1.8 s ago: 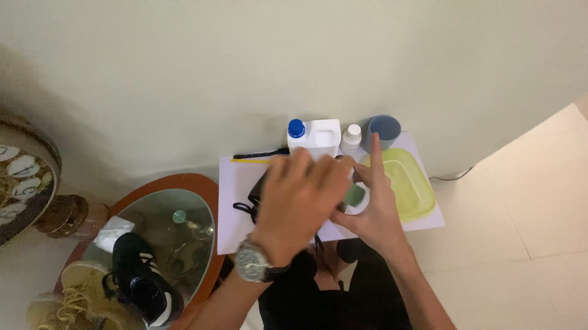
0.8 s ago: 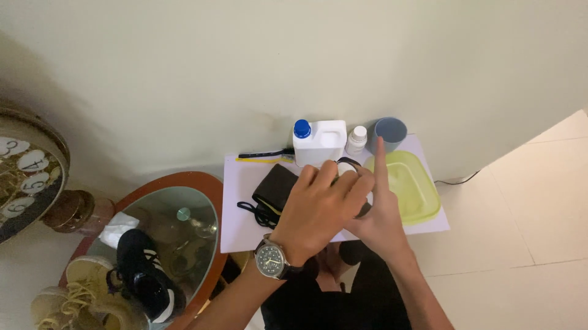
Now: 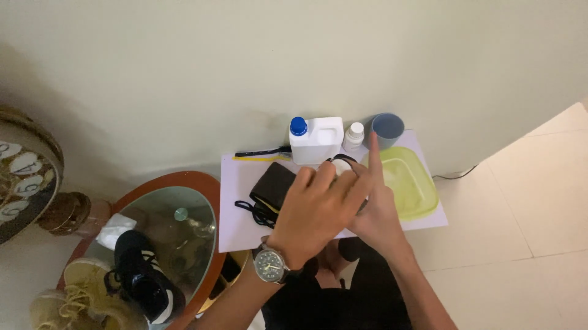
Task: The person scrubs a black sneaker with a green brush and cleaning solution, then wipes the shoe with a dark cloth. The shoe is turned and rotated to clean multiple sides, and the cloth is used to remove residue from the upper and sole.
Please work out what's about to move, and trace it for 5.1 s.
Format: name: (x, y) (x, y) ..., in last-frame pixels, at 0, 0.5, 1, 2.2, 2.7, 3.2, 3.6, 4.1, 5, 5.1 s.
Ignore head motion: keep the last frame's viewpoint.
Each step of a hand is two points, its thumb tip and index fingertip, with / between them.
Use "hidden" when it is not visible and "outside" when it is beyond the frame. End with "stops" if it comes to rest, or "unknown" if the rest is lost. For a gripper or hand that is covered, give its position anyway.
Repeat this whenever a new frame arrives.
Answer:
black sneaker with white stripes: (344, 174) (343, 173) (344, 178) (335, 185) (336, 186) (355, 193) (375, 208) (387, 212) (345, 164) (336, 159)
green brush: (354, 196) (352, 196) (350, 196) (324, 185) (328, 192) (325, 158) (396, 158) (406, 170) (395, 166) (395, 166)
dark gray cloth with yellow underside: (272, 185) (272, 185) (272, 185) (272, 185) (272, 185) (272, 185) (272, 185) (272, 185) (297, 166) (290, 169)
left hand: (357, 179)/(361, 179) (354, 181)/(363, 182) (345, 180)/(336, 168) (312, 171)/(301, 159) (317, 177)/(305, 161) (296, 160)/(295, 156) (365, 155)/(372, 149) (382, 167)/(381, 163) (317, 203)/(304, 182) (310, 204)/(302, 188)
right hand: (325, 208)/(380, 134) (327, 210)/(378, 139) (329, 206)/(384, 131) (328, 211)/(386, 136) (329, 211)/(387, 134) (362, 229)/(396, 147) (399, 253)/(423, 197) (408, 259)/(434, 210) (334, 188)/(371, 138) (324, 176)/(361, 127)

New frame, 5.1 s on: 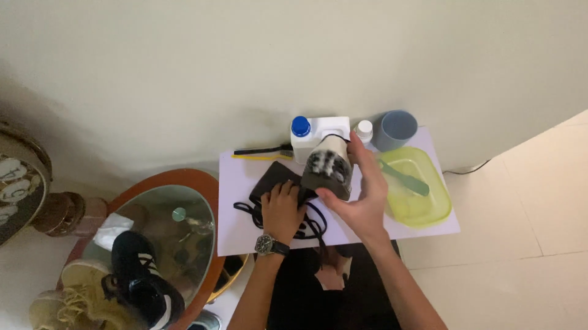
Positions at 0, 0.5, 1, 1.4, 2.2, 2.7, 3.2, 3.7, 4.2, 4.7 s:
black sneaker with white stripes: (329, 169) (313, 176) (297, 183) (286, 179) (290, 197) (292, 203) (295, 205) (308, 212) (316, 210) (322, 202)
dark gray cloth with yellow underside: (277, 183) (260, 177) (270, 163) (250, 152) (260, 161) (273, 171) (259, 176) (269, 187) (296, 179) (278, 171)
left hand: (306, 204)/(297, 187) (241, 160)/(241, 153) (270, 192)/(267, 161) (237, 171)/(240, 147) (261, 186)/(263, 162) (261, 194)/(273, 174) (232, 154)/(237, 147) (226, 161)/(236, 150) (322, 216)/(269, 154) (289, 187)/(272, 173)
right hand: (316, 187)/(357, 133) (304, 210)/(356, 135) (281, 207)/(329, 138) (275, 210)/(287, 145) (280, 213)/(290, 188) (289, 217)/(302, 200) (295, 226)/(298, 196) (294, 230)/(305, 198) (297, 222)/(315, 208) (298, 222)/(303, 195)

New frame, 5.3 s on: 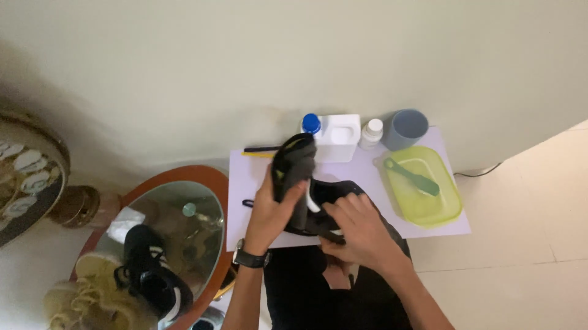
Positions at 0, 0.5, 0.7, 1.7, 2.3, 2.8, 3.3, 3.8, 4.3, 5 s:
black sneaker with white stripes: (338, 206) (331, 209) (329, 215) (324, 210) (326, 213) (323, 208) (335, 209) (339, 204) (339, 193) (357, 179)
dark gray cloth with yellow underside: (294, 171) (290, 175) (300, 179) (282, 200) (283, 211) (284, 213) (261, 201) (263, 200) (290, 204) (298, 184)
left hand: (307, 185)/(292, 160) (301, 176)/(287, 163) (307, 193)/(299, 175) (274, 209)/(310, 186) (275, 220)/(305, 198) (276, 224)/(300, 202) (271, 198)/(263, 187) (247, 211)/(257, 195) (302, 221)/(278, 189) (300, 199)/(284, 175)
right hand: (315, 234)/(322, 207) (316, 235)/(324, 214) (314, 246)/(331, 226) (347, 247)/(328, 237) (346, 207)/(340, 202) (340, 214)/(332, 195) (352, 192)/(343, 191) (351, 187)/(343, 179) (350, 186)/(340, 169) (355, 192)/(355, 164)

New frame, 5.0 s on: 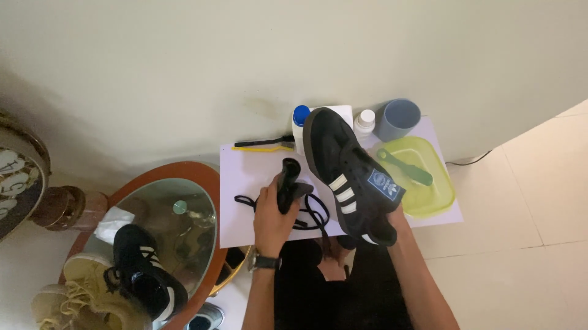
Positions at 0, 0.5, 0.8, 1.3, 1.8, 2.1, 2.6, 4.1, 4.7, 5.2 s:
black sneaker with white stripes: (351, 176) (339, 186) (336, 191) (334, 194) (324, 186) (320, 196) (331, 187) (331, 193) (324, 197) (333, 201)
dark gray cloth with yellow underside: (291, 184) (273, 195) stops
left hand: (295, 198)/(277, 174) (306, 175)/(283, 141) (297, 160)/(285, 138) (300, 168)/(283, 137) (323, 179)/(289, 151) (290, 173)/(303, 171) (304, 178)/(300, 158) (255, 179)/(273, 166) (256, 188)/(270, 171) (280, 190)/(265, 179)
right hand: (350, 190)/(349, 161) (354, 205)/(356, 165) (348, 216)/(352, 167) (352, 222)/(353, 170) (337, 236)/(352, 165) (341, 200)/(322, 192) (362, 199)/(328, 193) (335, 211)/(322, 190) (350, 205)/(324, 193) (356, 201)/(324, 193)

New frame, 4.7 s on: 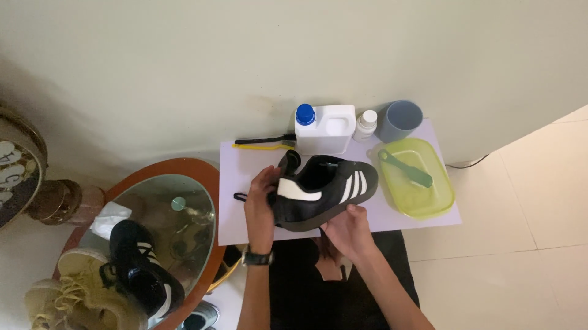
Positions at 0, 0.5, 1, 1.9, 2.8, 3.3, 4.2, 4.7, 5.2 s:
black sneaker with white stripes: (323, 192) (332, 195) (330, 187) (311, 218) (327, 194) (341, 186) (343, 185) (342, 186) (323, 189)
dark gray cloth with yellow underside: (287, 170) (274, 185) (285, 194) (268, 199) (272, 202) (250, 180) (312, 164) (310, 162) (284, 175)
black shoelace: (243, 197) (243, 197) (243, 197) (243, 197) (243, 197) (243, 197) (243, 197) (260, 206) (257, 211)
left hand: (256, 180)/(270, 164) (279, 183)/(265, 172) (313, 216)/(257, 176) (272, 216)/(281, 194) (304, 223)/(262, 192) (248, 180)/(241, 176) (301, 190)/(291, 170) (324, 207)/(304, 184) (263, 210)/(248, 184)
right hand: (349, 200)/(323, 187) (355, 195)/(323, 187) (335, 209)/(321, 195) (334, 232)/(310, 225) (342, 212)/(313, 196) (333, 199)/(333, 173) (343, 216)/(335, 183) (340, 221)/(332, 193) (320, 224)/(314, 204)

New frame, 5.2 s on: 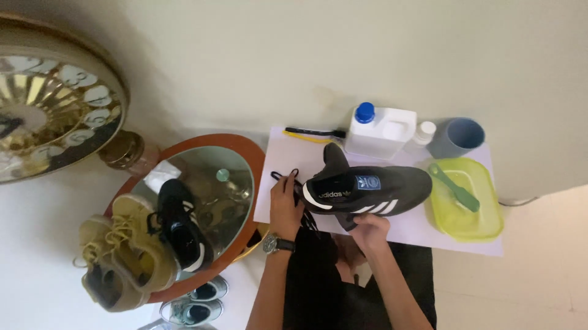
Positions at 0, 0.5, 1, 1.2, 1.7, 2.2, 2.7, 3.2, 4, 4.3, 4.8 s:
dark gray cloth with yellow underside: (335, 167) (340, 169) (349, 211) (348, 213) (358, 241) (366, 225) (360, 229) (364, 228) (310, 205) (302, 199) (304, 200)
black shoelace: (296, 197) (301, 158) stops
left hand: (301, 198)/(293, 171) (302, 153)/(299, 138) (342, 208)/(333, 167) (345, 199)/(337, 163) (337, 191)/(334, 162) (338, 211)/(335, 181) (340, 198)/(344, 192) (349, 212)/(355, 203) (286, 193)/(284, 181) (283, 190)/(267, 173) (304, 194)/(286, 169)
right hand: (358, 222)/(356, 201) (359, 222)/(357, 189) (361, 215)/(363, 191) (353, 205)/(355, 201) (370, 235)/(355, 221) (402, 224)/(373, 222) (380, 236)/(371, 217) (384, 221)/(379, 207) (361, 208)/(380, 164) (359, 207)/(378, 167) (361, 215)/(381, 175)

